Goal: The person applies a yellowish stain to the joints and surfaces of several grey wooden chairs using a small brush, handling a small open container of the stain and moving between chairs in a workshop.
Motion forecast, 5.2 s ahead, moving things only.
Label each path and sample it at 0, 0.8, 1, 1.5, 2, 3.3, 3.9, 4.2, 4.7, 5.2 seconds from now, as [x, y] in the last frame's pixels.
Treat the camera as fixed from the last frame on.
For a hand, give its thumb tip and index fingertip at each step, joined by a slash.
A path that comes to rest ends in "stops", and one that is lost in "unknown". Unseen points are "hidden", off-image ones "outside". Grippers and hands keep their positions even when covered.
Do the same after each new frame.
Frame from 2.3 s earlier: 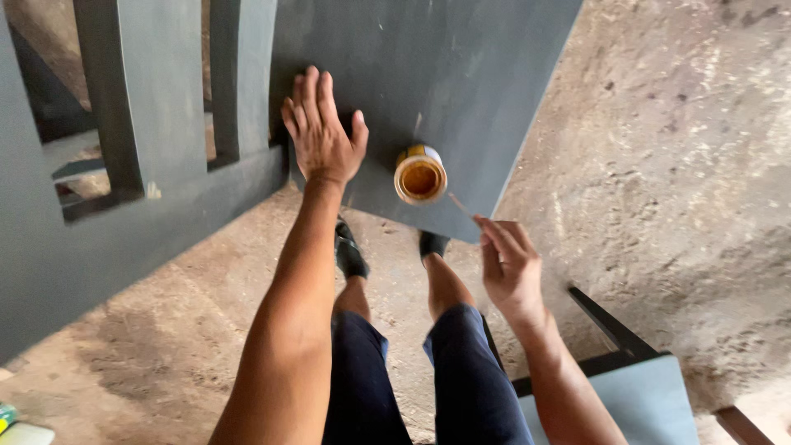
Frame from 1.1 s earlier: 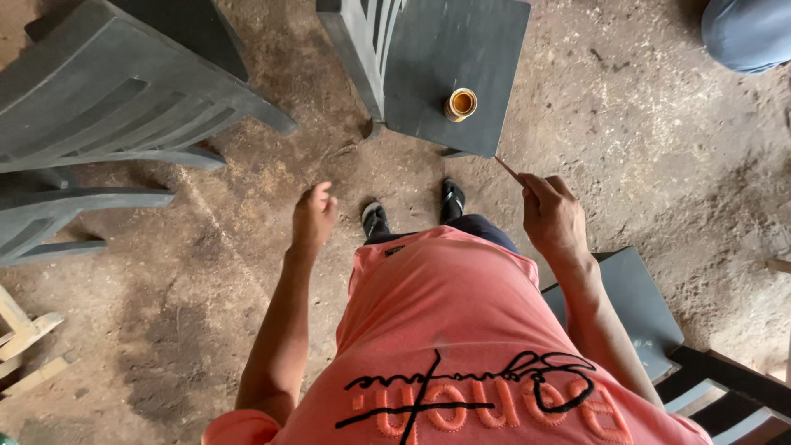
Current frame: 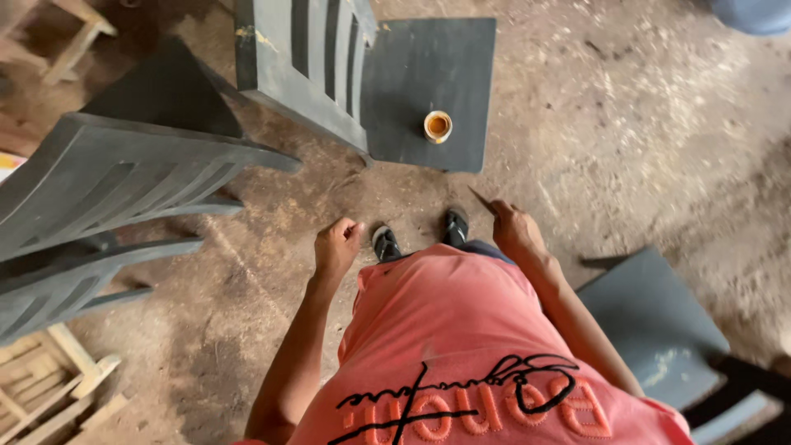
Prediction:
small open can of yellowish stain: [438, 126] [438, 126] [438, 126] [438, 126] [462, 153] [389, 239] [386, 202] [390, 208] [390, 205] [387, 186]
small putty knife: [484, 203] [483, 161] [489, 170] [472, 171] [466, 134] [388, 228] [414, 227] [397, 224] [402, 231] [395, 201]
left hand: [361, 224]/[354, 228] [388, 267]/[373, 257] [372, 251]/[347, 237] [342, 210]/[333, 223] [337, 286]/[337, 279] [391, 247]/[386, 231] [383, 214]/[378, 200] [384, 219]/[383, 205] [388, 215]/[380, 203] [386, 202]/[374, 188]
right hand: [501, 218]/[493, 206] [487, 172]/[488, 161] [490, 181]/[494, 171] [467, 193]/[481, 182] [448, 168]/[477, 136] [377, 251]/[398, 231] [416, 232]/[412, 225] [404, 234]/[400, 224] [410, 237]/[408, 230] [403, 214]/[401, 204]

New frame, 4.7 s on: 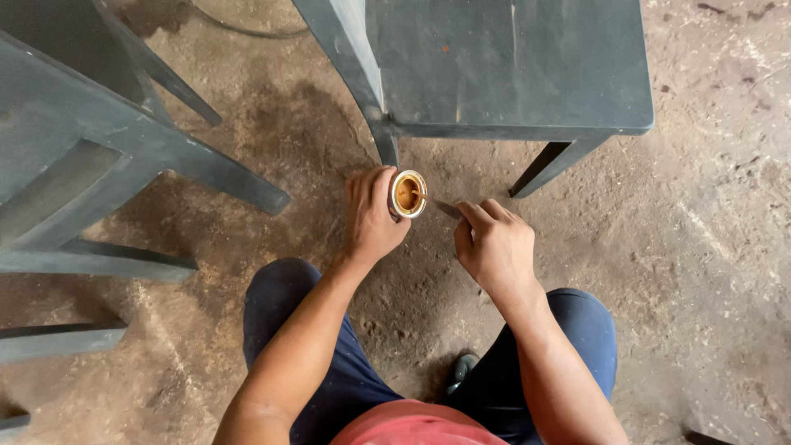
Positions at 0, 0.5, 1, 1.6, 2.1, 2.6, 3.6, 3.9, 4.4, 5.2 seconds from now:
small open can of yellowish stain: [408, 194] [392, 161] [396, 160] [393, 156] [396, 162] [398, 165] [424, 194] [419, 194] [402, 236] [403, 245]
small putty knife: [446, 209] [428, 114] [390, 81] [396, 87] [394, 57] [428, 154] [454, 198] [458, 196] [477, 190] [479, 158]
left hand: [408, 204]/[392, 166] [401, 180]/[375, 143] [408, 182]/[378, 138] [405, 179]/[376, 135] [408, 184]/[382, 139] [405, 186]/[385, 143] [423, 211]/[422, 170] [423, 214]/[416, 174] [395, 252]/[401, 206] [537, 420]/[607, 367]
right hand: [465, 221]/[460, 205] [450, 142]/[442, 118] [401, 108]/[397, 83] [415, 112]/[407, 92] [419, 82]/[406, 62] [447, 182]/[424, 148] [468, 200]/[473, 200] [476, 197]/[473, 202] [501, 201]/[500, 198] [503, 172]/[503, 167]

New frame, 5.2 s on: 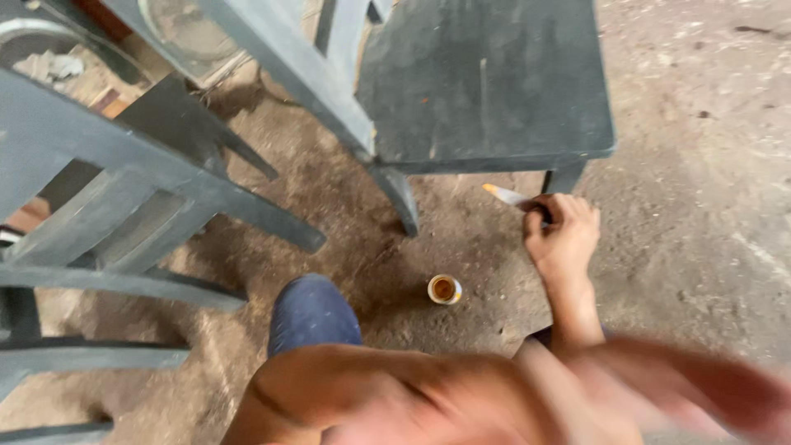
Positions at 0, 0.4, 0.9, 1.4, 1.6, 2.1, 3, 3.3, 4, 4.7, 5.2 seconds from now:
small putty knife: [515, 200] [646, 188] [667, 173] [686, 159] [717, 113] [700, 93] [646, 75] [635, 58] [629, 64] [638, 55] [622, 49]
grey wooden chair: [457, 93] [461, 81] [479, 106] [518, 89] [536, 46] [510, 28] [492, 19] [492, 13] stops
left hand: [497, 357]/[553, 325] [339, 108]/[307, 102] [321, 115]/[339, 105] [318, 64]/[348, 60] [349, 37]/[361, 21] [434, 70]/[365, 37] [415, 66]/[381, 61] [409, 64]/[383, 62] stops
right hand: [539, 211]/[538, 208] [635, 194]/[635, 193] [608, 181]/[594, 185] [674, 175]/[658, 178] [702, 133]/[675, 139] [688, 111]/[668, 122] [647, 106]/[651, 85] [632, 94]/[643, 64] [633, 95]/[648, 62] [628, 89]/[635, 60] [614, 86]/[620, 59]

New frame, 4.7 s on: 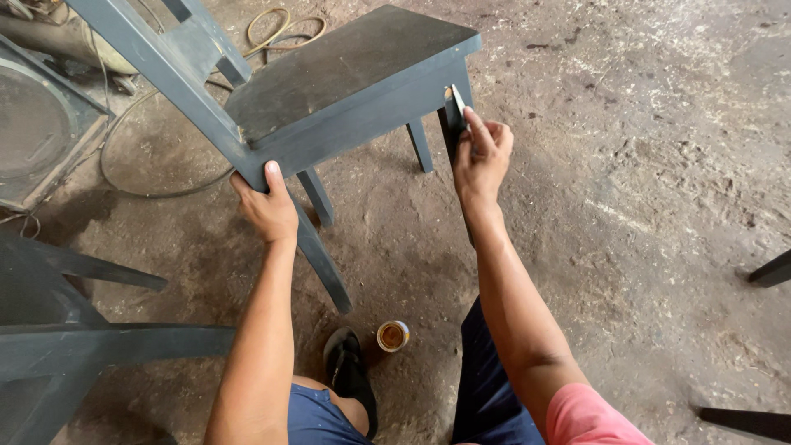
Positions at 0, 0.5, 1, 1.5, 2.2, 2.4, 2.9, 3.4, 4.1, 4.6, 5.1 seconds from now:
small putty knife: [461, 109] [448, 107] [465, 131] [465, 127] [528, 239] [518, 270] [507, 117] [477, 146] [444, 178] [459, 191] [476, 205]
grey wooden chair: [336, 99] [336, 99] [333, 101] [336, 106] [351, 169] [345, 166] [361, 108] [354, 121] [337, 163] [340, 154] [365, 160]
left hand: [272, 160]/[247, 164] [270, 160]/[247, 163] [267, 157]/[248, 164] [262, 161]/[242, 161] [273, 184]/[265, 179] [276, 183]/[266, 180] [288, 171]/[268, 177] [258, 159]/[258, 169] [187, 199]/[196, 222] [243, 206]/[280, 196] [269, 191]/[253, 208]
right hand: [465, 135]/[461, 113] [454, 135]/[449, 115] [474, 158]/[472, 135] [469, 156]/[463, 137] [541, 249]/[536, 240] [527, 278]/[523, 267] [510, 122]/[496, 128] [499, 155]/[476, 153] [450, 165]/[440, 177] [451, 140]/[434, 127] [475, 204]/[462, 189]

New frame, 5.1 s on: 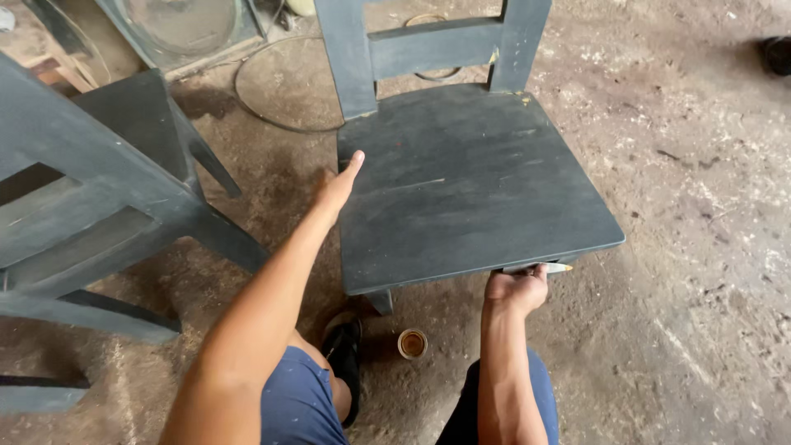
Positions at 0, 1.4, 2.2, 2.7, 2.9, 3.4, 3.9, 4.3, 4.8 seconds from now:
small putty knife: [545, 268] [542, 184] [487, 162] [465, 188] [462, 178] [450, 160] [480, 173] [473, 172] [455, 185]
grey wooden chair: [463, 173] [451, 125] [441, 122] [445, 120] stops
left hand: [366, 157]/[342, 164] [430, 103]/[398, 78] [427, 102]/[393, 82] [430, 100]/[392, 80] [431, 98]/[391, 80] [432, 101]/[392, 80] [433, 106]/[393, 85] stops
right hand: [545, 267]/[539, 246] [540, 204]/[543, 189] [480, 190]/[487, 168] [472, 195]/[470, 179] [466, 187]/[467, 166] [454, 157]/[458, 145] [470, 194]/[486, 173] [461, 192]/[471, 169] [459, 191]/[460, 175]

